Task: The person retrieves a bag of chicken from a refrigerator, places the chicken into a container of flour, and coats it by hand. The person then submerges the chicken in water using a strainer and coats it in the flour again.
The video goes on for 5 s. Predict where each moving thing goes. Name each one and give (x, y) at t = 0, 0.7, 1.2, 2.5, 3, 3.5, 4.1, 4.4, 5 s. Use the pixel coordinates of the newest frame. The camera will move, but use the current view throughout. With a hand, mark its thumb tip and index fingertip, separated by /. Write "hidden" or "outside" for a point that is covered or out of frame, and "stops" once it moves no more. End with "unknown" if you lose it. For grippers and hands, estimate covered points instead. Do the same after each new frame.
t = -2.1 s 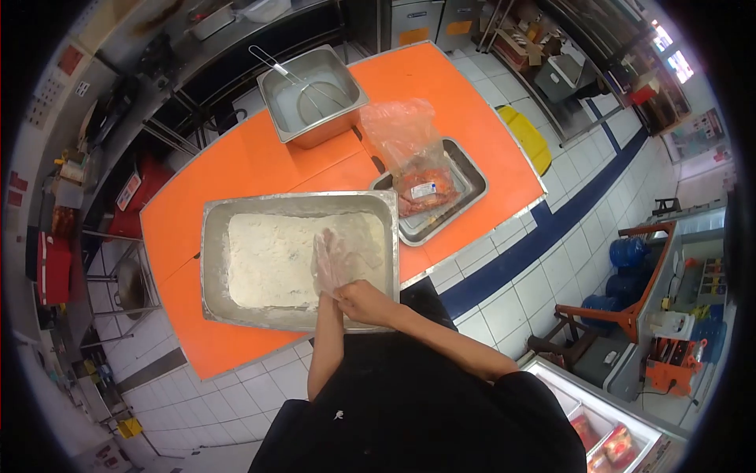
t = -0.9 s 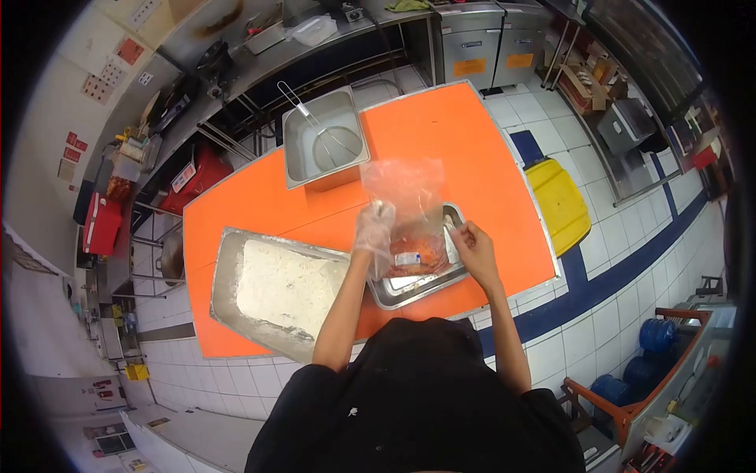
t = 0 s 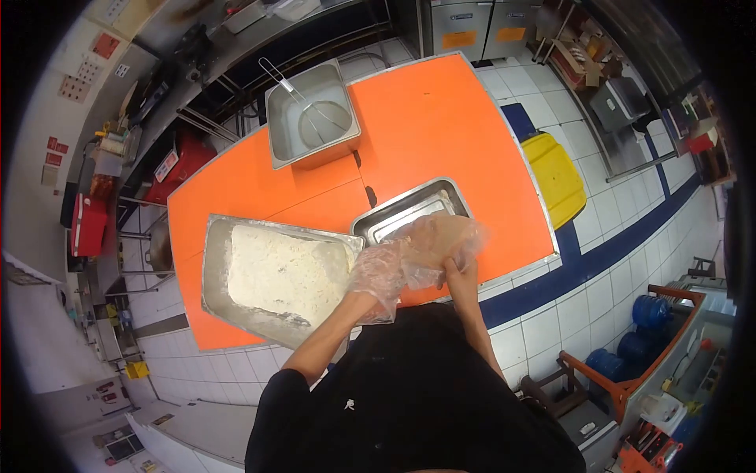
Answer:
plastic bag of chicken: (435, 246) (435, 228) (428, 194) (441, 232) (460, 216) (445, 220) (444, 206) (444, 194) (440, 223)
left hand: (401, 267)/(401, 252) (419, 268)/(414, 255) (444, 218)/(440, 208) (436, 256)/(431, 249) (459, 247)/(459, 241) (423, 254)/(418, 252) (448, 258)/(440, 254) (448, 224)/(444, 221) (424, 254)/(420, 252)
right hand: (446, 259)/(446, 251) (454, 180)/(447, 178) (448, 131)/(440, 134) (464, 213)/(465, 209) (465, 142)/(466, 152) (475, 154)/(475, 174) (467, 184)/(461, 195) (461, 147)/(455, 160) (470, 199)/(460, 222)

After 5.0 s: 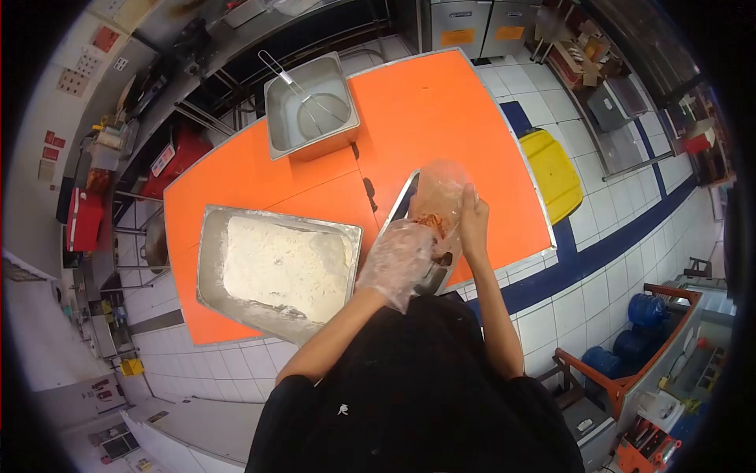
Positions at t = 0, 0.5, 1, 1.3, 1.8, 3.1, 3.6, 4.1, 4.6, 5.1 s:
plastic bag of chicken: (438, 213) (428, 212) (441, 227) (440, 231) (429, 231) (431, 229) (430, 212) (444, 211) (436, 231) (441, 238)
raw chicken piece: hidden hidden (407, 302) (297, 328) (263, 272) stops
raw chicken piece: hidden hidden hidden hidden hidden hidden hidden hidden (257, 259) (275, 259)
left hand: (423, 241)/(419, 239) (427, 252)/(417, 246) (373, 321)/(364, 301) (248, 350)/(235, 322) (406, 261)/(405, 252) (257, 268)/(245, 263) (426, 248)/(425, 239) (428, 251)/(423, 235) (247, 281)/(231, 279) (323, 285)/(316, 279)
right hand: (469, 187)/(459, 211) (450, 203)/(446, 200) (477, 193)/(469, 211) (472, 196)/(461, 213) (455, 206)/(447, 213) (467, 198)/(451, 207) (450, 193)/(443, 215) (466, 197)/(453, 203) (470, 205)/(454, 210) (475, 227)/(469, 247)

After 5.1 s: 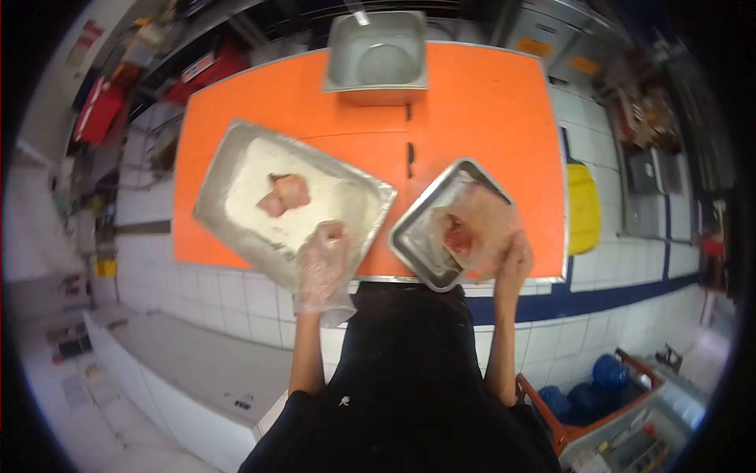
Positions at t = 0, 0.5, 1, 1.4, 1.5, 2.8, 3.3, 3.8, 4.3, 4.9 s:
large steel pan of flour: (295, 206) (295, 206) (280, 203) (282, 202) (283, 203) (286, 206) (288, 207) (290, 206) (283, 203) (290, 204)
left hand: (346, 238)/(340, 228) (259, 199)/(249, 194) (277, 155)/(261, 147) (274, 168)/(273, 158) (281, 165)/(275, 156) (273, 203)/(273, 185) (281, 205)/(276, 187) (289, 227)/(287, 214) (264, 190)/(268, 186) (223, 206)/(229, 191)
right hand: (522, 233)/(507, 250) (516, 209)/(522, 202) (351, 229)/(371, 223) (361, 229)/(380, 225) (361, 228)/(380, 225) (366, 231)/(382, 228) (368, 233)/(384, 228) (369, 233)/(383, 228) (236, 237)/(246, 211) (285, 219)/(292, 202)

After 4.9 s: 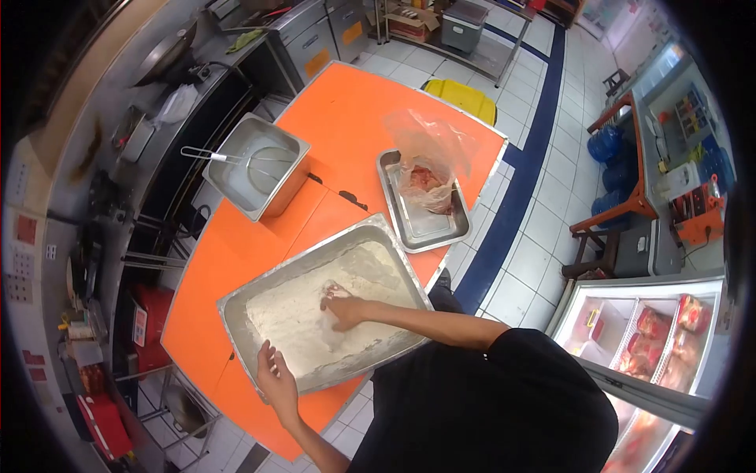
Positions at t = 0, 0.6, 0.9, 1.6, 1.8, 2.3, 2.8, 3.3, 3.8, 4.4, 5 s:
plastic bag of chicken: (429, 166) (421, 166) (435, 157) (426, 155) (407, 159) (417, 143) (455, 111) (480, 107) (479, 155) (603, 262) (637, 327)
left hand: (288, 353)/(279, 340) (410, 192)/(399, 186) (427, 168)/(401, 154) (415, 167)/(407, 166) (393, 176)/(388, 173) (399, 163)/(395, 159) (404, 95)/(408, 80) (467, 146)/(428, 146) (460, 151)/(477, 147) (600, 240)/(602, 258) (638, 307)/(628, 323)
right hand: (334, 322)/(323, 307) (437, 187)/(448, 160) (453, 159)/(449, 157) (443, 146)/(439, 148) (432, 172)/(433, 162) (437, 162)/(431, 154) (501, 78)/(505, 78) (520, 120)/(518, 113) (484, 187)/(481, 177) (625, 271)/(612, 263) (651, 339)/(646, 339)

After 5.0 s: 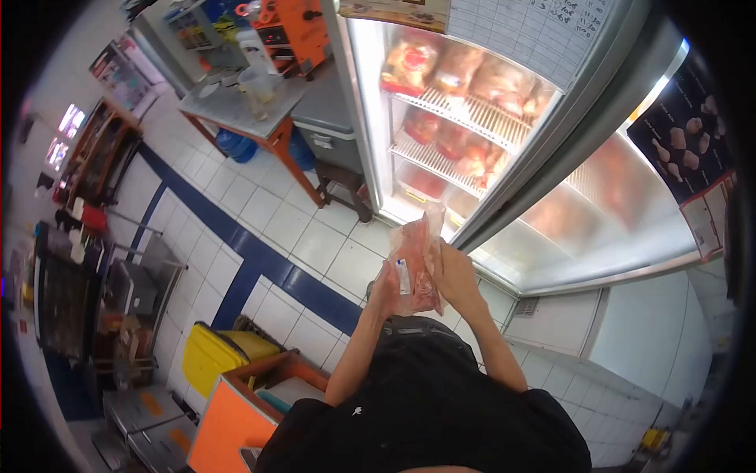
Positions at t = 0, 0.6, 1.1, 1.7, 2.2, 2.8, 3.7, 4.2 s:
plastic bag of chicken: (415, 266) (404, 177) (425, 167) (484, 226) (548, 265) (529, 263) (440, 132) (485, 94)
glass refrigerator door: (467, 101) (467, 101) (467, 101) (467, 101) (467, 101) (438, 45) (237, 77) (237, 77)
left hand: (384, 260)/(410, 257) (412, 207)/(410, 200) (405, 176)/(429, 173) (464, 194)/(486, 197) (548, 171)/(537, 155) (526, 201)/(519, 194) (449, 163)/(425, 121) (477, 94)/(481, 98)
right hand: (437, 249)/(437, 248) (400, 202)/(407, 193) (430, 193)/(426, 162) (546, 210)/(512, 196) (580, 275)/(564, 251) (566, 281)/(547, 259) (477, 154)/(453, 145) (469, 105)/(498, 100)

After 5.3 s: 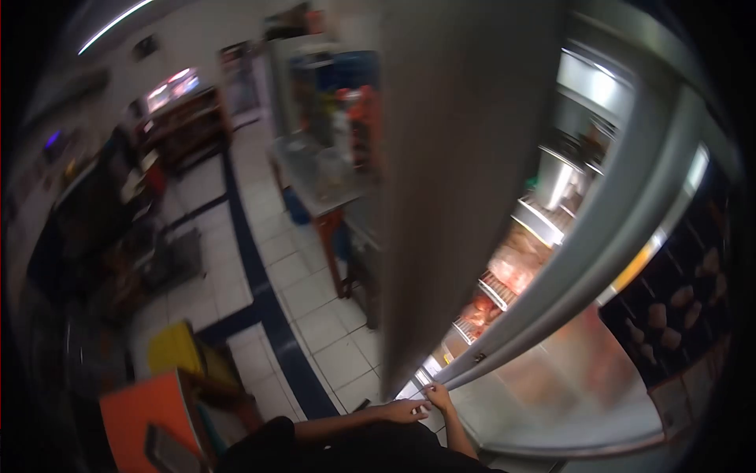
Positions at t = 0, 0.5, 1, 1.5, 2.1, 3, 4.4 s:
large steel pan of flour: hidden outside outside outside outside (180, 467) (121, 412)
shallow steel tray: (172, 452) (172, 452) (172, 452) (144, 459) hidden hidden hidden
glass refrigerator door: (431, 201) (395, 318) hidden hidden hidden hidden hidden
left hand: (425, 416)/(427, 410) (235, 461)/(234, 457) outside outside unknown
right hand: (419, 393)/(421, 390) (376, 416)/(377, 418) (199, 433)/(206, 434) (133, 440)/(131, 440) unknown

